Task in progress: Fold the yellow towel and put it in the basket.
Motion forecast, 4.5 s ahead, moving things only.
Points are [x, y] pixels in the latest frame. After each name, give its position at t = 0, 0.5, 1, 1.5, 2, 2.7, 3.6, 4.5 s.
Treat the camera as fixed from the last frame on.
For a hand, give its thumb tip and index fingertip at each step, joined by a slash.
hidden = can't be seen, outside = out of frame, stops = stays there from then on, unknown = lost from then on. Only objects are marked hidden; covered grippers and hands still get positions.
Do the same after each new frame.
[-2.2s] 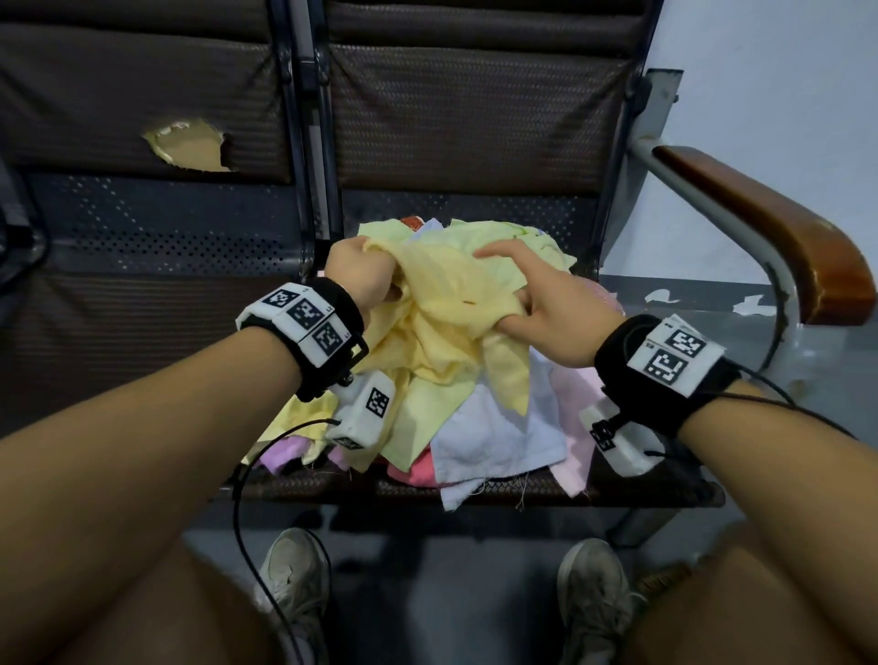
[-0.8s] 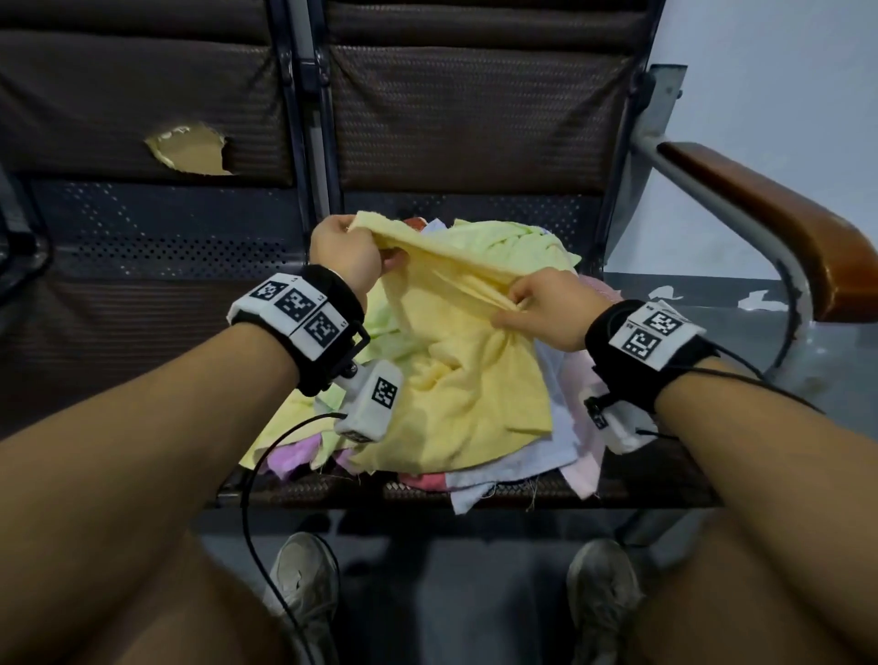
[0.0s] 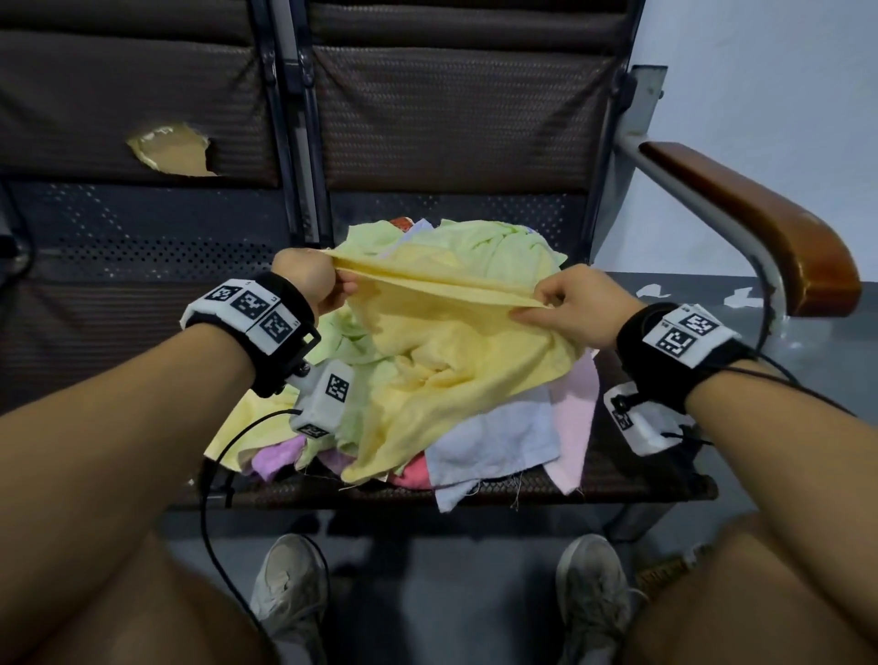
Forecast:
yellow towel: [446, 350] [453, 351] [468, 325] [498, 185] [512, 190] [515, 274] [469, 339] [468, 321]
left hand: [319, 265]/[337, 260] [339, 249]/[344, 273] [360, 195]/[352, 195] outside outside/[511, 96] [490, 70]/[494, 96] [421, 368]/[420, 379] [431, 321]/[431, 306]
right hand: [510, 311]/[555, 319] [587, 303]/[553, 300] [563, 221]/[585, 259] outside/[647, 27] outside/[547, 67] [552, 153]/[565, 168] [518, 372]/[510, 379] [516, 294]/[512, 285]

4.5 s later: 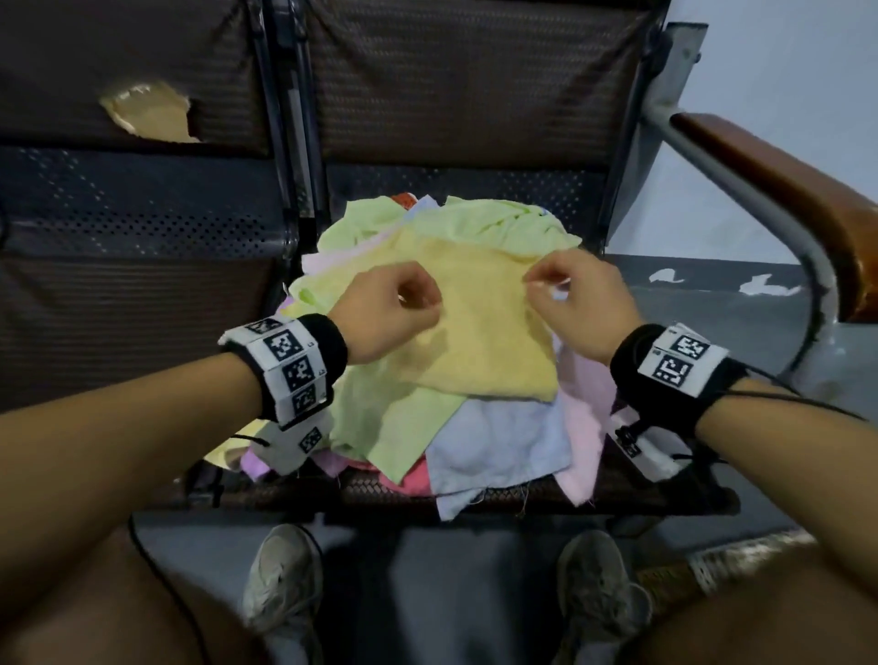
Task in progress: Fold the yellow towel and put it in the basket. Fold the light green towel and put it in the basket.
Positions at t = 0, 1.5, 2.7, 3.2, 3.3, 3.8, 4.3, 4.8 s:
yellow towel: [477, 318] [486, 366] outside outside outside outside hidden hidden
left hand: [435, 315]/[436, 299] [473, 304]/[436, 302] outside outside outside outside [732, 377]/[732, 383] [437, 364]/[414, 303]
right hand: [530, 286]/[526, 276] [528, 345]/[517, 335] outside unknown

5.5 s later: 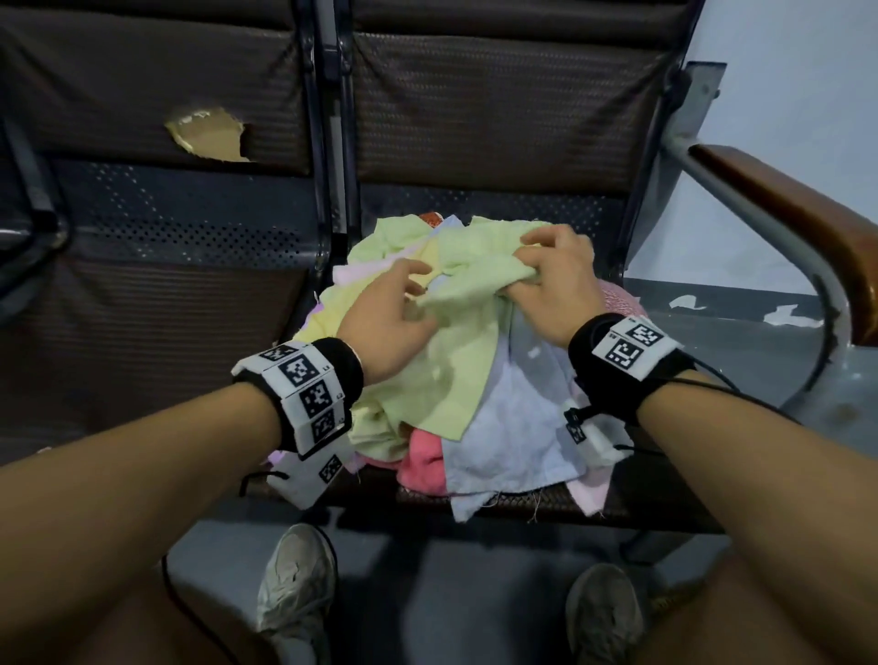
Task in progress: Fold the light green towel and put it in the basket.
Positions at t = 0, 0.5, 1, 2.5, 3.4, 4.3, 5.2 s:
light green towel: [460, 322] [473, 288] [473, 286] [475, 290] [475, 316] [461, 308] [450, 319]
left hand: [436, 316]/[435, 280] [455, 269]/[452, 284] [454, 273]/[436, 283] [446, 274]/[453, 275] [476, 260]/[459, 271] [427, 253]/[449, 233] [370, 238]/[392, 208]
right hand: [505, 279]/[502, 278] [527, 331]/[532, 334] [527, 305]/[547, 298] [534, 256]/[511, 253] [533, 287]/[497, 270] [438, 337]/[486, 363] [489, 355]/[512, 367]

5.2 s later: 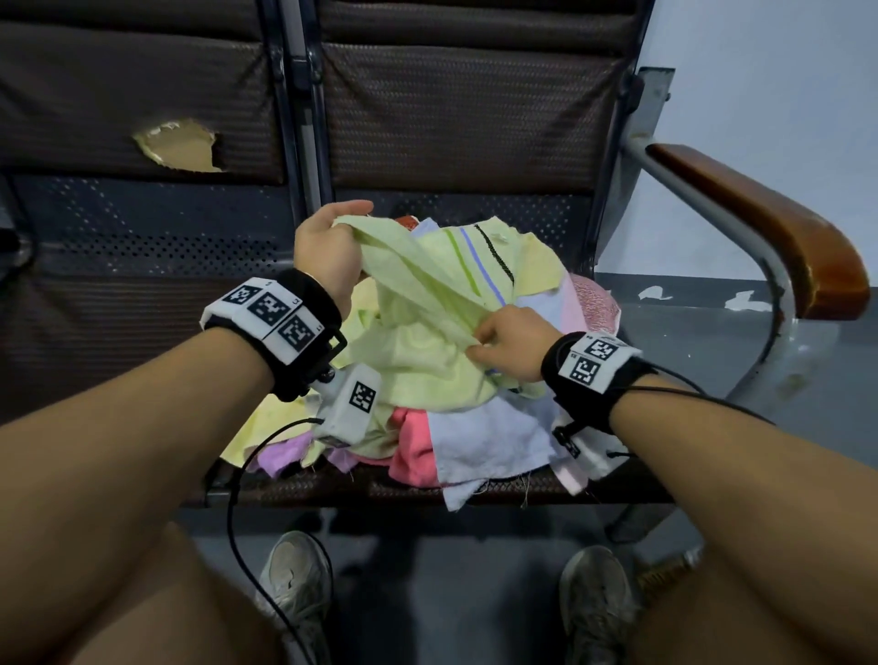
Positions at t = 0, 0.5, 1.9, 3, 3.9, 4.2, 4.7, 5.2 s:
light green towel: [432, 315] [434, 311] [478, 245] [526, 260] [540, 114] [495, 275] [486, 335] [486, 322]
left hand: [351, 240]/[371, 211] [323, 263]/[356, 240] [348, 137]/[351, 101] [595, 97]/[556, 170] outside [439, 281]/[451, 268] [444, 299]/[449, 298] [436, 268]/[431, 259]
right hand: [471, 348]/[494, 358] [489, 335]/[527, 349] [631, 120]/[654, 149] [550, 90]/[546, 132] outside/[632, 45] [546, 265]/[543, 283] [530, 302]/[526, 298] [525, 277]/[530, 255]

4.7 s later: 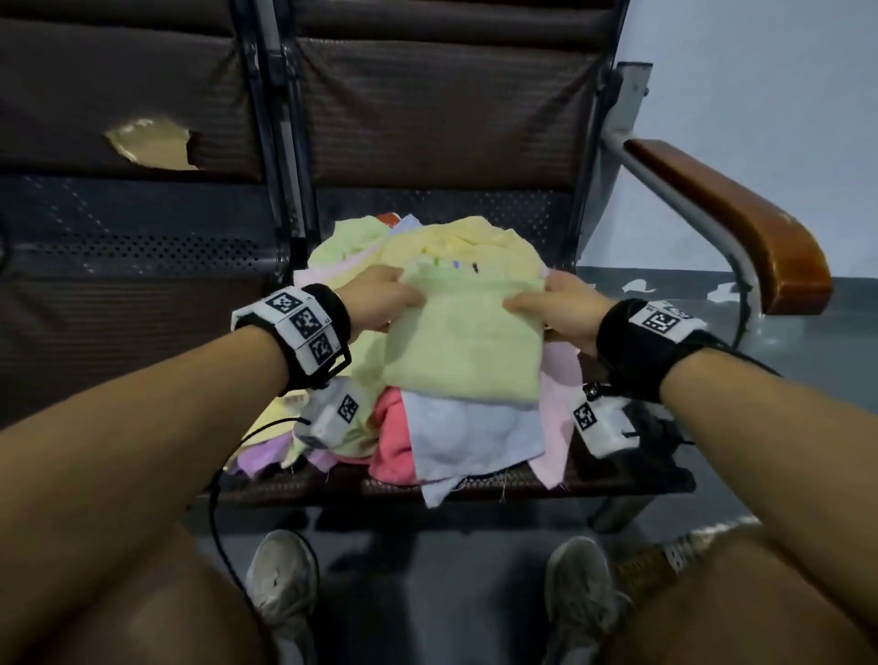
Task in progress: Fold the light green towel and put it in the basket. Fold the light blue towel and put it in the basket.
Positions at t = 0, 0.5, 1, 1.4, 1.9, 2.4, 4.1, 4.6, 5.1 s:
light green towel: [464, 333] [463, 317] [461, 305] [467, 344] [470, 347] [486, 338] [761, 595] [843, 618] hidden
left hand: [421, 298]/[427, 296] [414, 266]/[408, 258] [417, 336]/[428, 315] [425, 290]/[407, 305] [435, 300]/[412, 342] [478, 267]/[475, 262] unknown
right hand: [506, 300]/[504, 295] [502, 275]/[508, 252] [500, 350]/[488, 323] [511, 327]/[520, 340] [509, 339]/[514, 358] [492, 318]/[490, 298] [784, 581]/[777, 594] [830, 481]/[820, 499] [504, 336]/[501, 329]

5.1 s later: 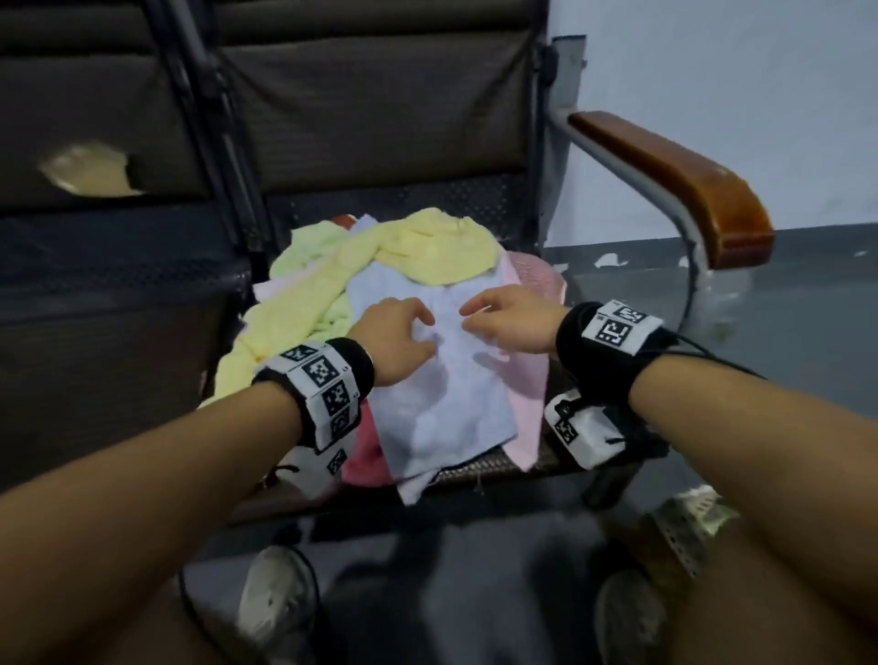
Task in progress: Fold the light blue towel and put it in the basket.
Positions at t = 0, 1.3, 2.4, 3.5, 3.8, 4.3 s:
light blue towel: [439, 384] [393, 350] [395, 344] [401, 350] [405, 342] [394, 342]
left hand: [429, 345]/[427, 321] [353, 249]/[368, 254] [347, 229]/[358, 257] [360, 247]/[378, 259] [309, 250]/[314, 219] [285, 231]/[310, 237]
right hand: [462, 323]/[460, 317] [419, 309]/[404, 263] [470, 248]/[484, 265] [456, 276]/[489, 301] [526, 277]/[515, 291] [503, 331]/[474, 354]

